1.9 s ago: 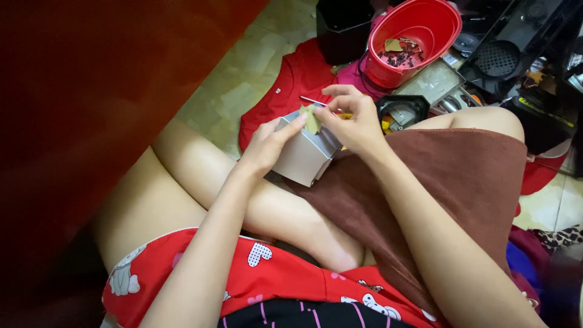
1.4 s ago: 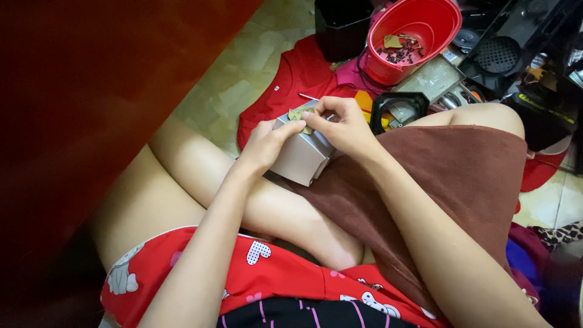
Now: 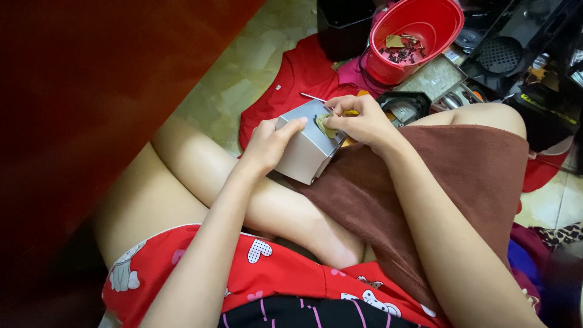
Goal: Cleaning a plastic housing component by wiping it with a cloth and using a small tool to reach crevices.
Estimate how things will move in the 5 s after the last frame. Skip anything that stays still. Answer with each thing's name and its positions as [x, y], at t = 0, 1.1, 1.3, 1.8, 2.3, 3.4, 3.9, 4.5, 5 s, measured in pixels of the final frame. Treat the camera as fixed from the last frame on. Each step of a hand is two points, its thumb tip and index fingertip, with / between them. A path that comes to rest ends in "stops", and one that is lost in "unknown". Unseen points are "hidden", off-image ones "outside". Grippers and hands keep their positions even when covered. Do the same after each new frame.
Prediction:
small yellowish cloth scrap: [326, 126] [330, 124] [330, 124] [320, 125] [309, 124] [289, 112] [291, 104] [284, 109] [285, 108]
left hand: [312, 122]/[301, 137] [313, 122]/[303, 139] [313, 121]/[303, 139] [311, 121]/[302, 138] [308, 123]/[300, 139] [317, 123]/[303, 141] [324, 138]/[307, 135] stops
right hand: [325, 124]/[332, 129] [334, 123]/[339, 126] [338, 122]/[340, 126] [320, 123]/[329, 126] [309, 122]/[316, 124] [299, 123]/[291, 107] [293, 112]/[294, 112] [290, 118]/[291, 110] [290, 118]/[293, 110]

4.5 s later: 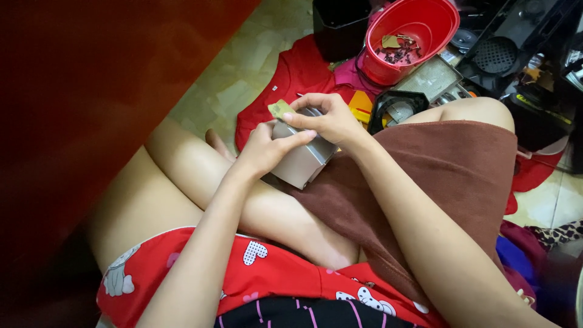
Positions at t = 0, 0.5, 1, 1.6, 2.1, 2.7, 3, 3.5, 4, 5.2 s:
small yellowish cloth scrap: [281, 110] [282, 110] [290, 104] [300, 106] [298, 104] [305, 106] [296, 105] [295, 109] [314, 110] [286, 147]
left hand: [319, 139]/[302, 138] [318, 139]/[302, 138] [319, 138]/[303, 137] [319, 135]/[303, 134] [317, 136]/[303, 134] [318, 136]/[302, 133] [317, 137]/[302, 134] [317, 137]/[304, 135] [317, 135]/[302, 136] [307, 133]/[294, 139]
right hand: [287, 120]/[288, 112] [287, 119]/[290, 111] [291, 111]/[292, 109] [299, 108]/[315, 99] [300, 105]/[319, 98] [302, 104]/[316, 101] [298, 107]/[314, 98] [297, 113]/[314, 97] [309, 113]/[319, 97] [286, 148]/[300, 93]

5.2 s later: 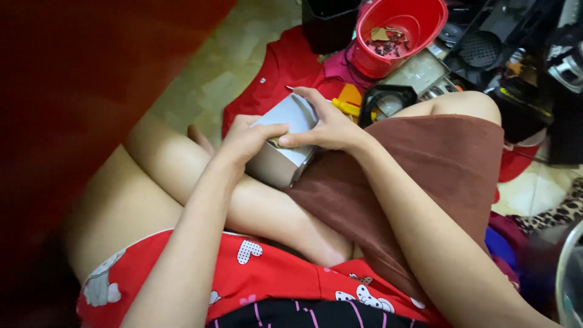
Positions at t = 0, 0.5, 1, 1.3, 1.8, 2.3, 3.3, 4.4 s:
small yellowish cloth scrap: [277, 142] [290, 136] [290, 139] stops
black plastic speaker frame: [388, 104] [379, 102] [405, 94] [429, 69] [427, 69] [418, 52] stops
grey metal plate with holes: hidden hidden hidden [372, 109] [372, 109] [372, 109] hidden [431, 87]
left hand: [298, 128]/[285, 134] [297, 124]/[287, 125] [292, 129]/[286, 130] [281, 127]/[283, 129] [282, 127]/[284, 129] [290, 130]/[282, 128] stops
right hand: [277, 143]/[290, 86] [395, 97]/[402, 81] [430, 88]/[450, 68] [454, 68]/[475, 57] [449, 78]/[470, 68] [377, 81]/[377, 69] [374, 121]/[374, 103] [377, 71]/[387, 63]

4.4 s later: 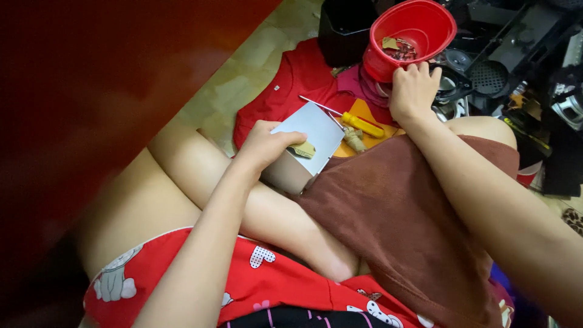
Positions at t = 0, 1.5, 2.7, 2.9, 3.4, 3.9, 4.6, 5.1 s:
small yellowish cloth scrap: [303, 149] [303, 159] [328, 125] [323, 128] [321, 132] [324, 136] [327, 127] [328, 142]
grey metal plate with holes: [446, 109] [433, 107] stops
left hand: [309, 141]/[299, 138] [322, 145]/[307, 141] [316, 149]/[303, 138] stops
right hand: [391, 86]/[401, 80] [307, 140]/[306, 115] [322, 113]/[324, 96] [318, 119]/[327, 100] [312, 118]/[321, 101] [313, 124]/[321, 103] [323, 112]/[322, 100] [318, 126]/[325, 101]

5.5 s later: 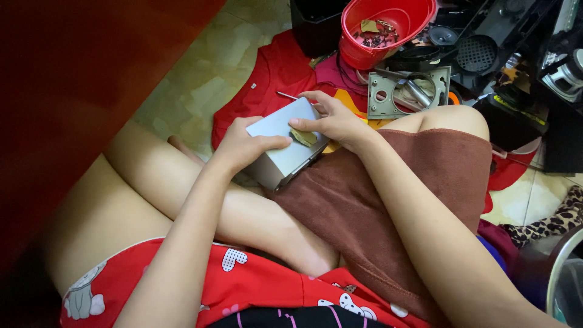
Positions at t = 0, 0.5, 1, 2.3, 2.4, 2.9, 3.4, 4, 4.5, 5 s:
small yellowish cloth scrap: [303, 137] [304, 126] [302, 136] [315, 117] [312, 117] [314, 111] [310, 116] [322, 109] [324, 117] [325, 113]
right hand: [289, 123]/[299, 96] [294, 112]/[300, 96] [288, 120]/[301, 94] [311, 100]/[304, 94] [308, 102]/[303, 96] [307, 97]/[314, 105] [300, 104]/[313, 107] [318, 94]/[320, 106] [316, 101]/[314, 101] [317, 99]/[316, 101]

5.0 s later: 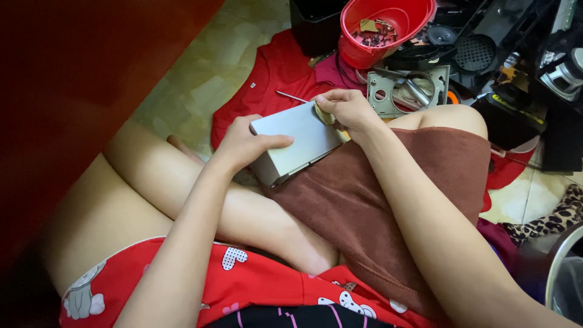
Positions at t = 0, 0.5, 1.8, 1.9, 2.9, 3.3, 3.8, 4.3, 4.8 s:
small yellowish cloth scrap: [324, 113] [327, 113] [317, 107] [320, 107] [322, 121] [317, 122] stops
right hand: [316, 99]/[315, 101] [322, 97]/[325, 99] [312, 94]/[317, 103] [316, 93]/[320, 104] [313, 111]/[327, 115] [306, 113]/[317, 109] [303, 113]/[315, 110] stops

